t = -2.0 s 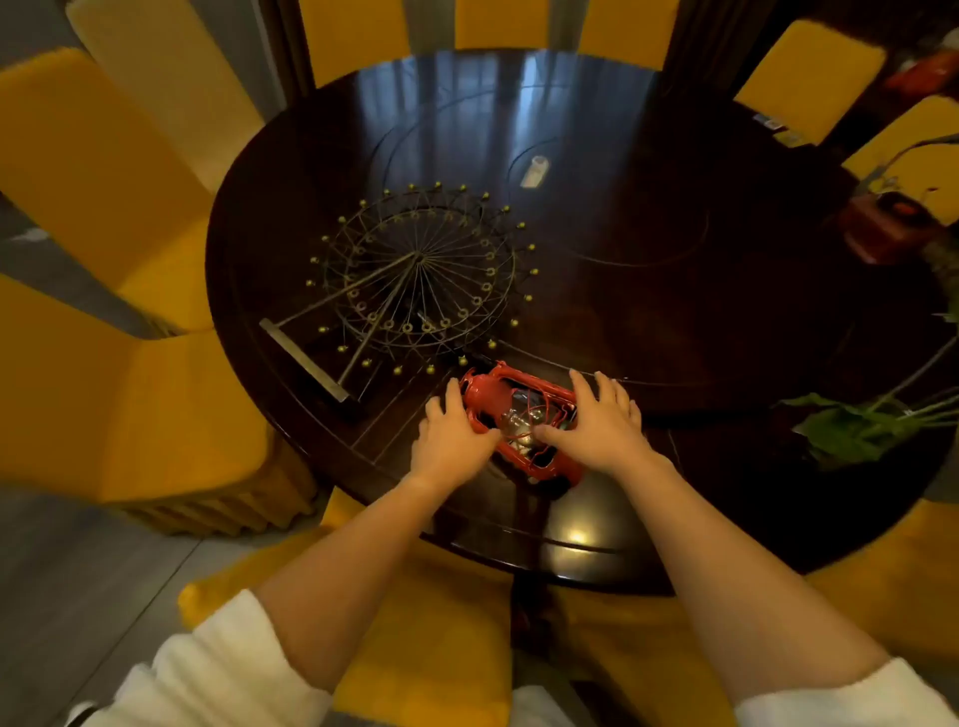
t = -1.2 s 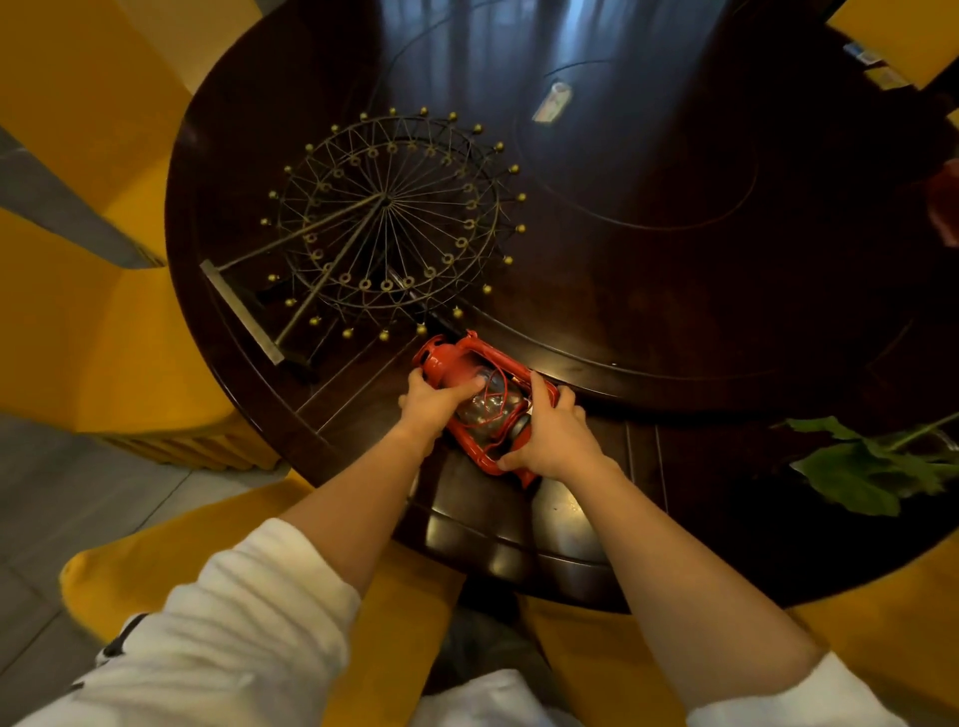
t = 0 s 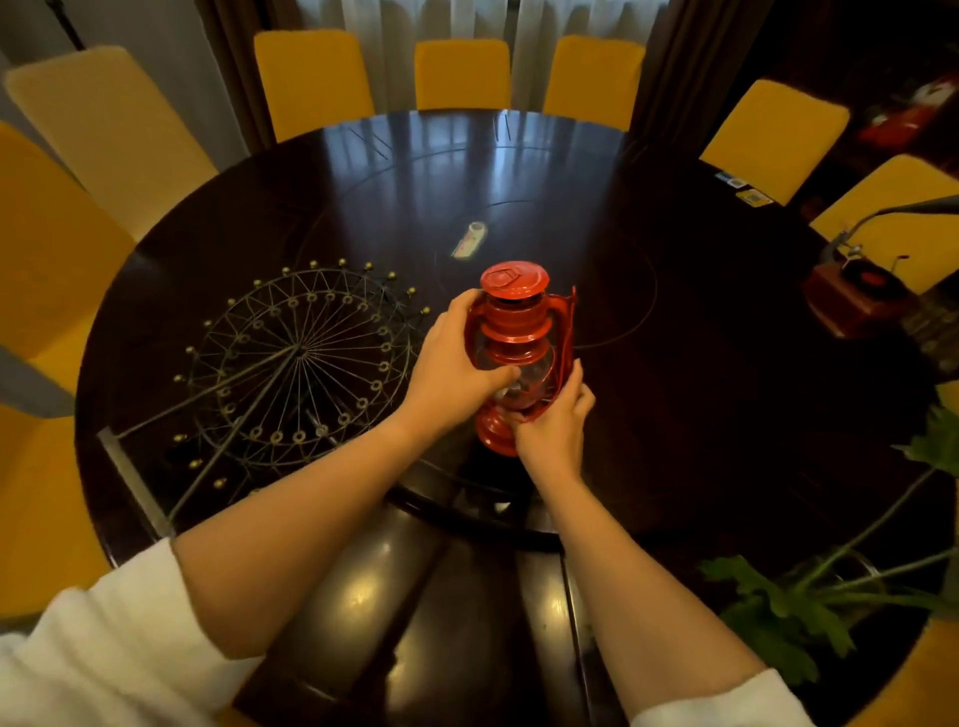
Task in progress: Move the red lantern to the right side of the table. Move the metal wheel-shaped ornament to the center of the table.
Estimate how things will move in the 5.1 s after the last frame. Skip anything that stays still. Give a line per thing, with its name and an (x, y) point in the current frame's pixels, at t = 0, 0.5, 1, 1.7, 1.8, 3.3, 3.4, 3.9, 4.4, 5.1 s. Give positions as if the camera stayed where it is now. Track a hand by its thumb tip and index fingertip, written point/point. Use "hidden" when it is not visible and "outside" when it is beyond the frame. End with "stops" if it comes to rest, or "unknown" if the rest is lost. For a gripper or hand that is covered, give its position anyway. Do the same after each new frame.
red lantern: (518, 357) (544, 323) (548, 322) (560, 330) (557, 331) (550, 341) stops
metal Ferris wheel ornament: (297, 360) (297, 360) (297, 360) (297, 360) (297, 360) (297, 360) (297, 360) (289, 360) (286, 362) (321, 372)
left hand: (520, 371)/(490, 289) (537, 340)/(526, 266) (549, 331)/(541, 258) (566, 336)/(554, 272) (563, 336)/(548, 273) (168, 348)/(158, 320) (164, 348)/(156, 320) (158, 398)/(161, 365) (117, 363)/(126, 335) (241, 321)/(247, 294)
right hand: (498, 409)/(575, 365) (514, 368)/(585, 342) (525, 367)/(587, 340) (536, 376)/(600, 349) (531, 378)/(594, 350) (368, 423)/(425, 421) (361, 420)/(419, 421) (314, 428)/(386, 422) (309, 436)/(389, 437) (327, 415)/(399, 445)

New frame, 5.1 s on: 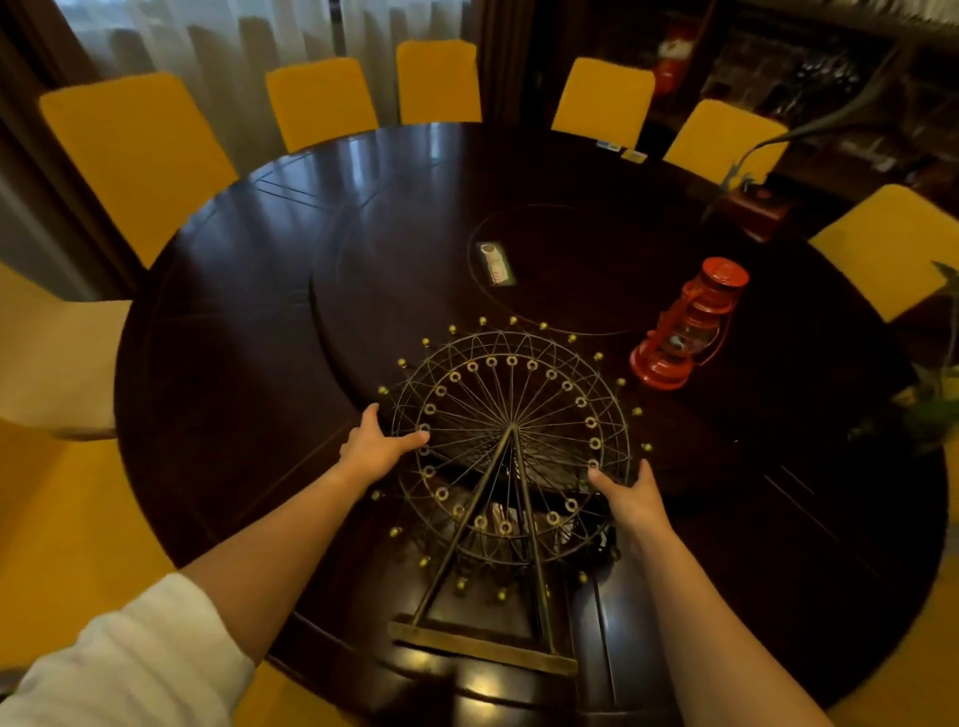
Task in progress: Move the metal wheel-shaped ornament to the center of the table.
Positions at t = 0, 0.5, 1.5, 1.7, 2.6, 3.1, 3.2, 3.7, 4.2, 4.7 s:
metal Ferris wheel ornament: (509, 441) (509, 440) (519, 370) (526, 308) (535, 210) (544, 229) (549, 229) (560, 225) stops
left hand: (426, 430)/(373, 404) (434, 417)/(394, 406) (412, 345)/(389, 338) (404, 279)/(371, 280) (422, 174)/(392, 185) (450, 197)/(430, 198) (455, 196)/(433, 198) (473, 193)/(453, 192) stops
right hand: (586, 470)/(643, 462) (583, 464)/(625, 466) (604, 393)/(653, 399) (621, 338)/(677, 341) (614, 237)/(655, 230) (613, 252)/(648, 246) (615, 249)/(650, 242) (623, 248)/(658, 241) (629, 249)/(662, 241) (633, 248)/(663, 236)

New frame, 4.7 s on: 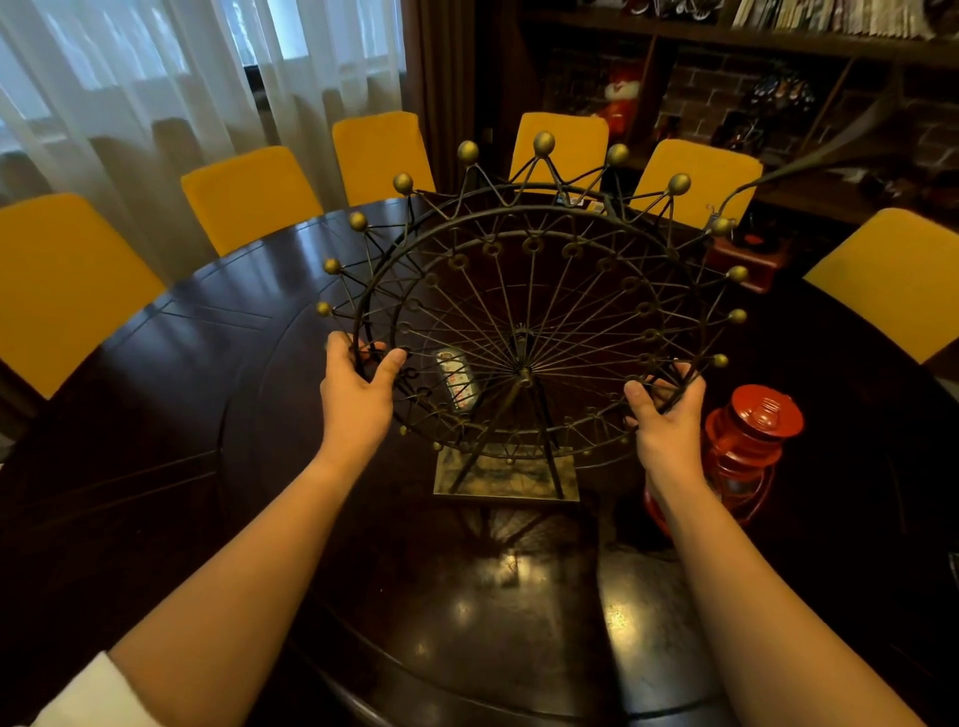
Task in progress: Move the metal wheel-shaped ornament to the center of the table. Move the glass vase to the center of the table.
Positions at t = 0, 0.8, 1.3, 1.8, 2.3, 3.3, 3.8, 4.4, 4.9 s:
left hand: (397, 351)/(369, 353) (380, 375)/(337, 326) (369, 646)/(310, 529) unknown
right hand: (629, 382)/(666, 361) (622, 416)/(700, 382) (584, 649)/(686, 547) unknown

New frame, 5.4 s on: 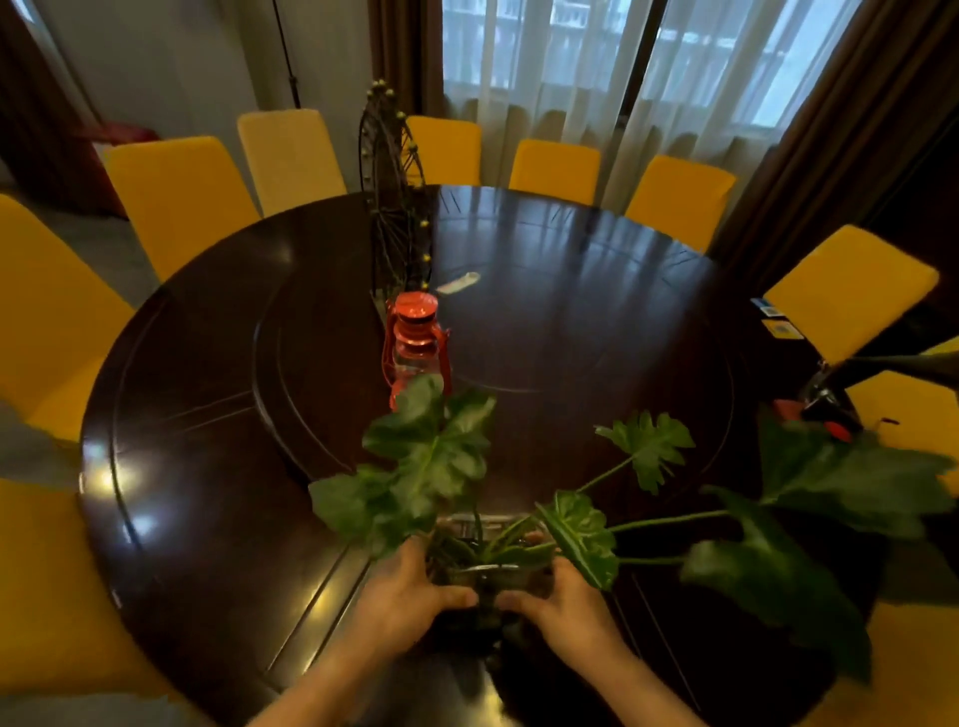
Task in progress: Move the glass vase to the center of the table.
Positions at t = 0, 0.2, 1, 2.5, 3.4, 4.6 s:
glass vase with green leaves: (489, 567) (514, 462) (535, 303) (520, 289) (521, 288) (522, 279)
left hand: (481, 604)/(450, 530) (510, 482)/(494, 416) (532, 305)/(513, 274) (515, 288)/(496, 265) (514, 285)/(491, 265) (596, 526)/(553, 410)
right hand: (493, 611)/(512, 579) (522, 481)/(543, 443) (541, 308)/(560, 285) (524, 291)/(534, 272) (524, 293)/(535, 278) (629, 494)/(686, 387)

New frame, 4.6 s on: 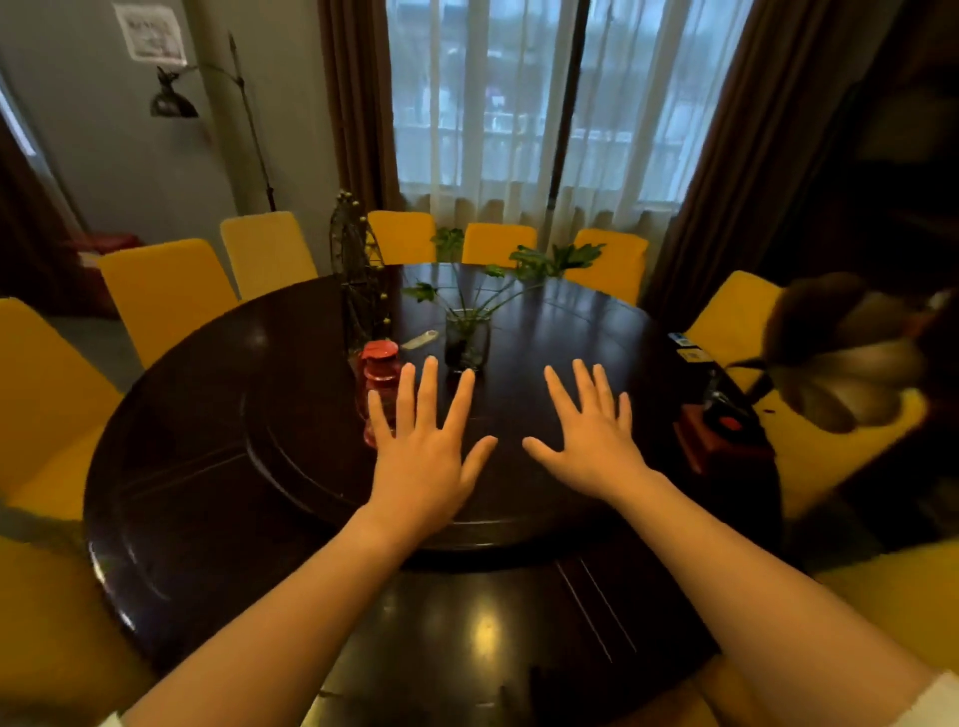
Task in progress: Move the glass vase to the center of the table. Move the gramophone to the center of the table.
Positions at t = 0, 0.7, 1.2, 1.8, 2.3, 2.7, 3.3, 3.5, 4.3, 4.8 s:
gramophone with brass horn: (724, 435) (724, 435) (724, 435) (724, 435) (724, 435) (724, 435) (724, 435) (711, 442) stops
left hand: (490, 441)/(462, 380) (920, 688)/(801, 554) outside outside (943, 462)/(926, 470) (903, 448)/(857, 457) (787, 423)/(756, 436) (760, 424)/(733, 440) (740, 430)/(719, 441) (743, 428)/(720, 439)
right hand: (524, 438)/(551, 364) outside outside outside outside (883, 409)/(838, 391) (761, 399)/(730, 387) (749, 410)/(715, 402) (738, 416)/(719, 419) (745, 411)/(723, 417)

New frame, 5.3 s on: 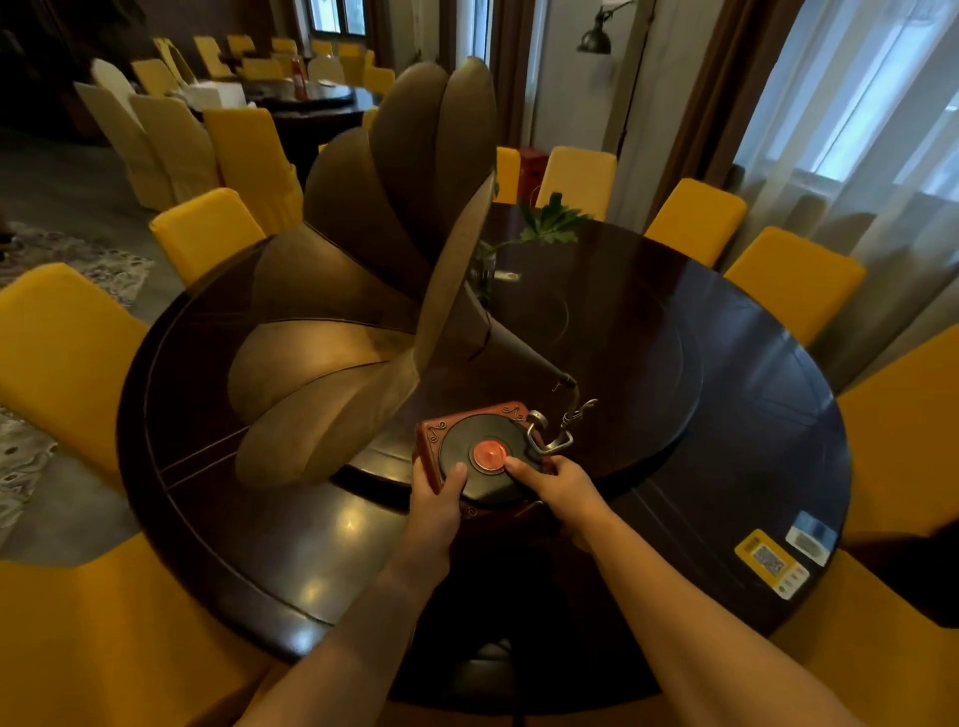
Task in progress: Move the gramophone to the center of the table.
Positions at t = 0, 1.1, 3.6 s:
gramophone with brass horn: (485, 465) (477, 373) (517, 377)
left hand: (464, 465)/(440, 445) (468, 357)/(438, 360) (514, 368)/(514, 371)
right hand: (505, 461)/(519, 463) (496, 346)/(500, 349) (520, 370)/(528, 356)

